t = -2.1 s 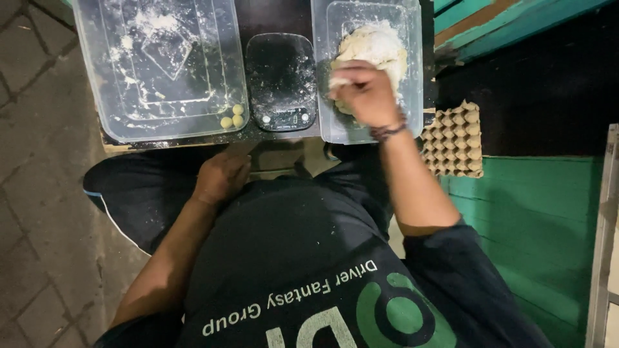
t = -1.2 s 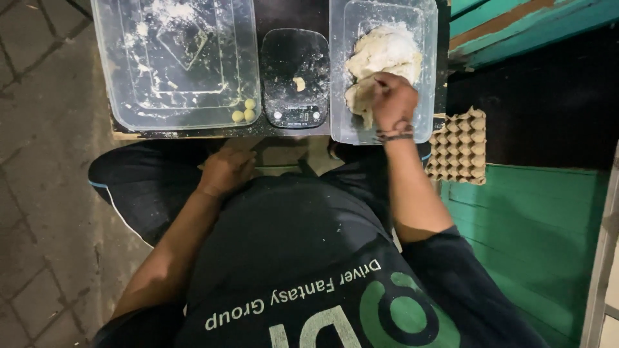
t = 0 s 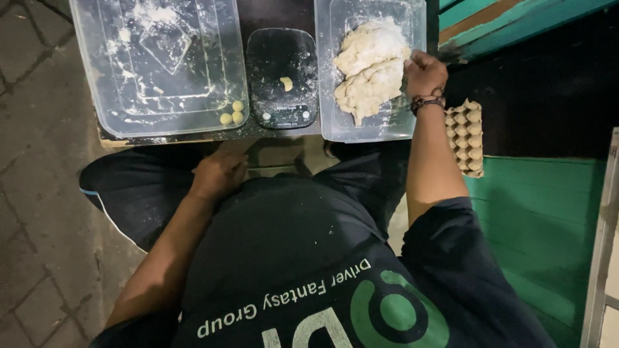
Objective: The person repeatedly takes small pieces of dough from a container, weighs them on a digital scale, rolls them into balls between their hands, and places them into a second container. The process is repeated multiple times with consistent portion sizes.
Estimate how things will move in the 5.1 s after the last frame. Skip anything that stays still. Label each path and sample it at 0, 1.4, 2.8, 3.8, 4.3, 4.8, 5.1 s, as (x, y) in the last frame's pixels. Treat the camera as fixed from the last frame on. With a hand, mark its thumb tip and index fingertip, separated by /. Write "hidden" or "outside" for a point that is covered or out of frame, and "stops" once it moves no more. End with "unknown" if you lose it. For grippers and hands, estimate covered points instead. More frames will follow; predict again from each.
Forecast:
right hand: (410, 62)/(414, 53) (299, 77)/(292, 72) (310, 89)/(299, 75) (394, 49)/(387, 49) (401, 48)/(388, 52) (294, 83)/(275, 70) (290, 88)/(283, 87)

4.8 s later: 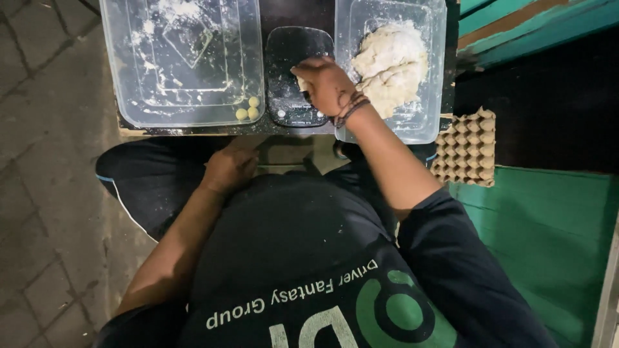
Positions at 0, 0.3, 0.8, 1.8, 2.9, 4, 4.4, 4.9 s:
small dough piece: (303, 84) (303, 89) (282, 95) hidden hidden hidden hidden hidden
left hand: (254, 160)/(258, 155) (255, 161)/(258, 153) (240, 107)/(244, 95) (321, 122)/(330, 77) (348, 187)/(365, 103) (344, 175)/(350, 95) (349, 180)/(362, 100) (336, 172)/(336, 83)
right hand: (309, 83)/(291, 70) (305, 88)/(298, 87) (282, 98)/(281, 87) (338, 90)/(297, 62) (358, 78)/(291, 42) (361, 82)/(298, 55) (345, 87)/(279, 69) (363, 75)/(296, 55)

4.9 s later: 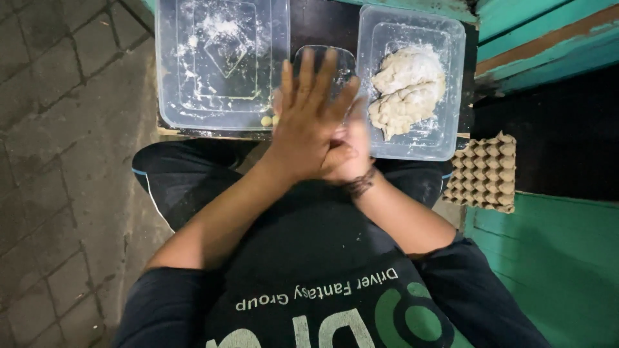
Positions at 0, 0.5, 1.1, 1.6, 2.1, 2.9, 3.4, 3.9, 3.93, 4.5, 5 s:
left hand: (353, 168)/(358, 86) (371, 175)/(379, 107) (341, 172)/(358, 93) (359, 166)/(365, 94) (365, 178)/(378, 97) (354, 161)/(356, 84) (354, 171)/(362, 96) (355, 156)/(354, 87) (351, 148)/(346, 80) (358, 162)/(367, 95) (283, 91)/(259, 42)
right hand: (383, 83)/(323, 63) (386, 92)/(324, 58) (386, 109)/(350, 80) (375, 86)/(315, 63) (364, 94)/(321, 78) (379, 109)/(330, 69) (383, 76)/(318, 60) (357, 87)/(300, 73) (352, 88)/(296, 80) (367, 78)/(312, 54) (293, 117)/(279, 109)

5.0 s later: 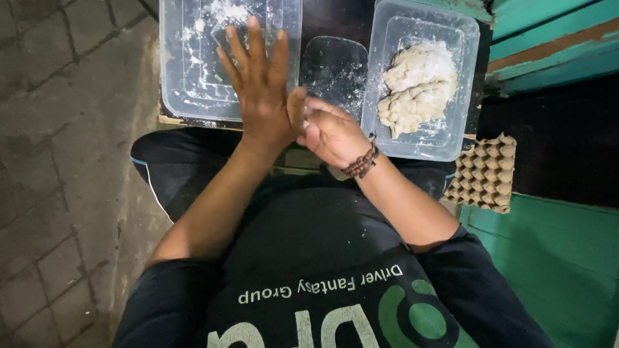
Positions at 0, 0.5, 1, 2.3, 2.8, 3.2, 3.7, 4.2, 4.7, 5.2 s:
small dough piece: hidden (303, 94) hidden (289, 95) stops
small dough piece: hidden hidden hidden hidden hidden hidden hidden hidden (425, 98) (400, 96)
left hand: (299, 89)/(278, 36) (278, 149)/(272, 125) (283, 157)/(281, 143) (281, 155)/(284, 144) stops
right hand: (305, 115)/(290, 105) (299, 101)/(292, 88) (281, 96)/(281, 91) (308, 89)/(306, 78) (451, 104)/(451, 99) (436, 106)/(433, 92) (424, 99)/(414, 95) (418, 94)/(420, 99) (430, 100)/(421, 91) (430, 93)/(430, 88)

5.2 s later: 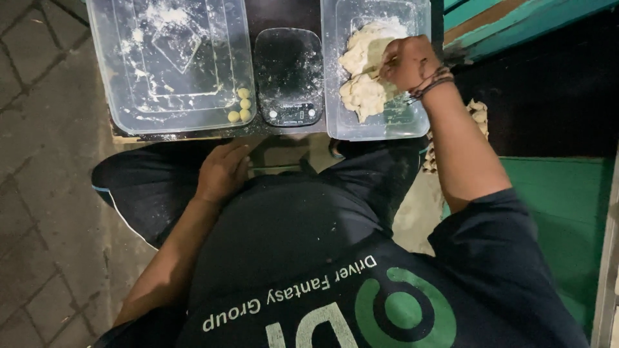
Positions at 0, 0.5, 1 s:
small dough piece: (355, 77) (322, 80) (290, 79)
right hand: (386, 69)/(385, 64) (325, 78)/(314, 76) (297, 74)/(289, 79)

